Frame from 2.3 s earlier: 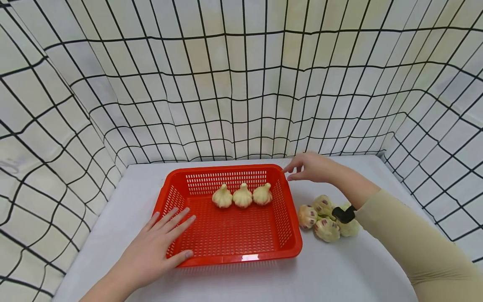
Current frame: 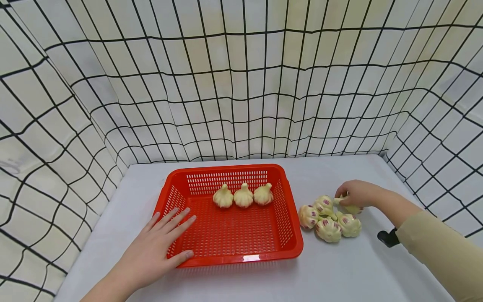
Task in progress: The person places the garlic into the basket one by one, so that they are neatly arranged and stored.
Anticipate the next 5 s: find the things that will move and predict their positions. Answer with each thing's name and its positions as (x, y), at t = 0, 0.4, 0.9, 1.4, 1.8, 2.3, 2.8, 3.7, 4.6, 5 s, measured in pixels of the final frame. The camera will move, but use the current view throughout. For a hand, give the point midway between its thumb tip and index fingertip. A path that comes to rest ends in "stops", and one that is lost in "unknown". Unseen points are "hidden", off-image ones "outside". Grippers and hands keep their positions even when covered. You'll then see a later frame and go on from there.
garlic bulb: (352, 206) (353, 199) (349, 187) (321, 172) (291, 164) (252, 164) (216, 179) (201, 197) (200, 202) (200, 202)
right hand: (326, 203) (327, 192) (327, 177) (310, 162) (282, 155) (242, 154) (208, 168) (192, 188) (193, 186) (200, 177)

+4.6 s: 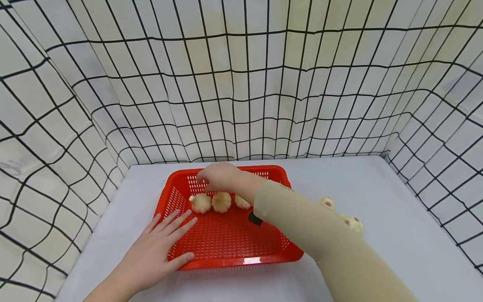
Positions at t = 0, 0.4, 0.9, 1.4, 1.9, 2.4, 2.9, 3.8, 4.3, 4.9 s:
right hand: (194, 187) (201, 178) (226, 165) (262, 170) (296, 186) (316, 197) (312, 204) (311, 201) stops

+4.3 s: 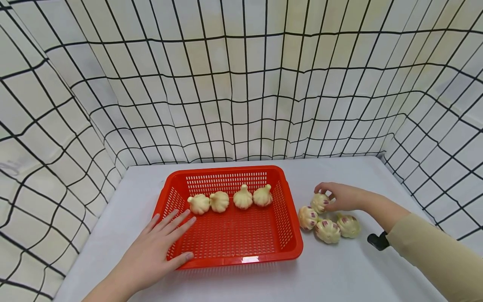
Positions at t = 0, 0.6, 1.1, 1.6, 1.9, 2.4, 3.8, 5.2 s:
garlic bulb: (320, 202) (320, 202) (330, 201) (329, 202) (329, 202) (330, 201) (328, 189) (271, 187)
right hand: (308, 202) (307, 202) (314, 203) (315, 204) (317, 200) (323, 193) (320, 178) (262, 177)

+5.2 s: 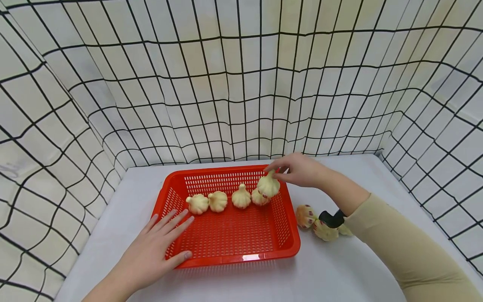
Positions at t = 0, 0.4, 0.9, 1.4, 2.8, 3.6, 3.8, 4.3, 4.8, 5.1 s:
garlic bulb: (269, 185) (265, 204) (265, 212) stops
garlic bulb: (305, 216) (305, 216) (305, 216) (305, 216) (305, 216) (304, 215) (304, 215) (304, 213) (309, 206) (317, 202)
right hand: (260, 176) (255, 195) (254, 203) (254, 205) (295, 192) (293, 213) (292, 214) (290, 214) (294, 205) (300, 202)

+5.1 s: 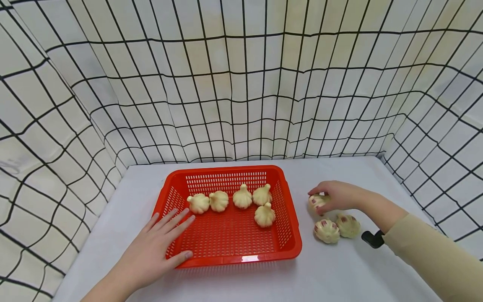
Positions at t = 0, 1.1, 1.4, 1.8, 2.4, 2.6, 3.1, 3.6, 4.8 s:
garlic bulb: (318, 204) (320, 205) (321, 206) (321, 206) (319, 204) (319, 201) (311, 185) (283, 177) (245, 207)
right hand: (302, 204) (305, 207) (306, 203) (311, 199) (312, 197) (311, 193) (304, 176) (276, 169) (233, 199)

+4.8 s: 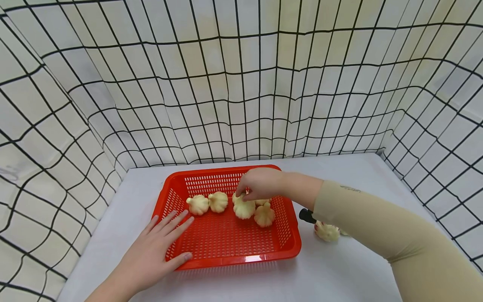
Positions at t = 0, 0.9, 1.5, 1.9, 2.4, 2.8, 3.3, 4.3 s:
garlic bulb: (244, 207) (244, 217) (241, 222) stops
right hand: (232, 199) (234, 208) (234, 211) (240, 206) (255, 193) (277, 192) (304, 207) (313, 224)

